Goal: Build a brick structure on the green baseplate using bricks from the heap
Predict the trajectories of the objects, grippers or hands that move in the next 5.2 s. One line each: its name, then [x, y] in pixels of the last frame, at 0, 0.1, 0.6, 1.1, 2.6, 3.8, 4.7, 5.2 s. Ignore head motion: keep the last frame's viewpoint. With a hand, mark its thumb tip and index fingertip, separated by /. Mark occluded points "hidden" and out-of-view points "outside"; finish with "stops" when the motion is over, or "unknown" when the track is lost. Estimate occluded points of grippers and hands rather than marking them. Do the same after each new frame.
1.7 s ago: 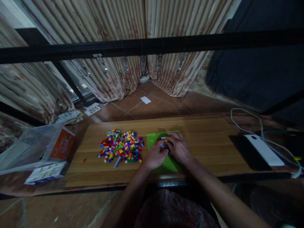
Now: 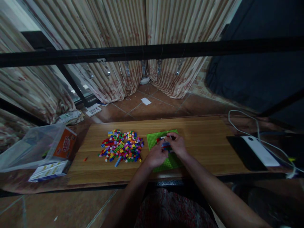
orange brick: hidden hidden hidden [141, 158] [172, 141] hidden [174, 148] [174, 148]
left hand: [166, 152]/[168, 140] [166, 153]/[166, 141] [138, 174]/[139, 171] [134, 177]/[136, 170] [135, 173]/[136, 169] [135, 172]/[136, 168] [131, 179]/[132, 173] [91, 167]/[91, 162]
right hand: [165, 136]/[166, 136] [166, 136]/[167, 135] [164, 153]/[163, 152] [141, 160]/[140, 159] [171, 140]/[169, 142] [165, 140]/[166, 136] [176, 135]/[175, 134] [152, 164]/[149, 163]

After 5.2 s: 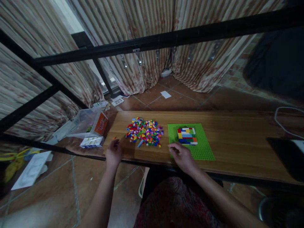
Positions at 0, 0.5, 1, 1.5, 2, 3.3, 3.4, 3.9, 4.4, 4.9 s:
small blue brick: hidden hidden hidden [159, 135] [191, 141] [187, 131] stops
left hand: [119, 144]/[119, 140] [119, 139]/[119, 135] [117, 139]/[112, 134] [120, 137]/[121, 134] stops
right hand: [171, 149]/[167, 148] [156, 147]/[155, 143] [153, 143]/[154, 143] [159, 136]/[158, 140] [196, 138]/[192, 140] [188, 132]/[186, 134] [189, 133]/[187, 132] [188, 128]/[189, 126] stops

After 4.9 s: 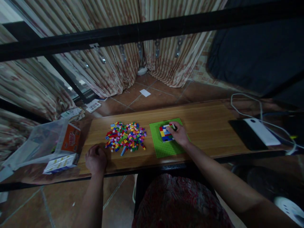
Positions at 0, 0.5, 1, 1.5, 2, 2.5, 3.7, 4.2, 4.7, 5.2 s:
small red brick: hidden hidden hidden hidden [134, 144] [159, 129] [166, 127] stops
right hand: [167, 127]/[169, 124] [175, 124]/[173, 122] [145, 150]/[146, 148] [142, 145]/[141, 144] [134, 144]/[133, 144] [161, 132]/[159, 131] [167, 128]/[161, 126] [165, 129]/[159, 129] [165, 128]/[163, 132] [168, 124]/[166, 125]

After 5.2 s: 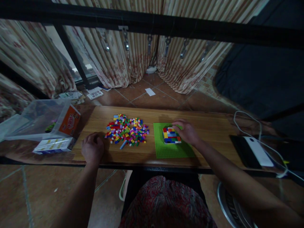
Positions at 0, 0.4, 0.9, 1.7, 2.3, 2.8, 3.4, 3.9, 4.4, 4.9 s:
right hand: [173, 126]/[170, 127] [170, 127]/[169, 128] [169, 128]/[168, 128] [145, 144]/[144, 143] [147, 143]/[145, 144] [147, 142]/[144, 144] [144, 140]/[140, 138] [144, 140]/[143, 140] [144, 140]/[143, 137] [143, 143]/[142, 144]

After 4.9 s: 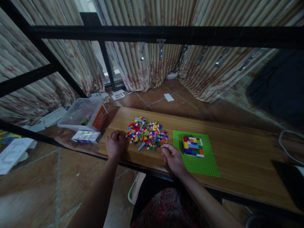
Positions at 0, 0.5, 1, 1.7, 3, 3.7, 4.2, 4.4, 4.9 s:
right hand: [162, 148]/[161, 149] [161, 144]/[159, 142] [163, 135]/[160, 134] [161, 139]/[159, 138] [148, 150]/[147, 152] [161, 131]/[159, 131] [153, 130]/[153, 125] [148, 136]/[147, 132] [162, 126]/[163, 124]

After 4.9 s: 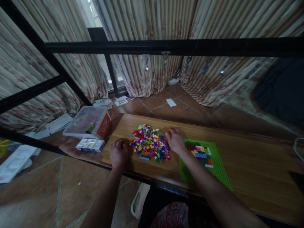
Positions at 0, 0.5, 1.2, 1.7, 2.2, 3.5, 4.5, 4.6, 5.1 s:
small pale pink brick: hidden hidden hidden hidden [158, 134] [197, 146] [199, 147] stops
right hand: [166, 133]/[167, 130] [153, 131]/[151, 129] [152, 143]/[150, 142] [164, 136]/[160, 136] [160, 134]/[158, 136] [199, 150]/[195, 150] [202, 150]/[201, 146] [203, 150]/[203, 145] [203, 147]/[203, 144]

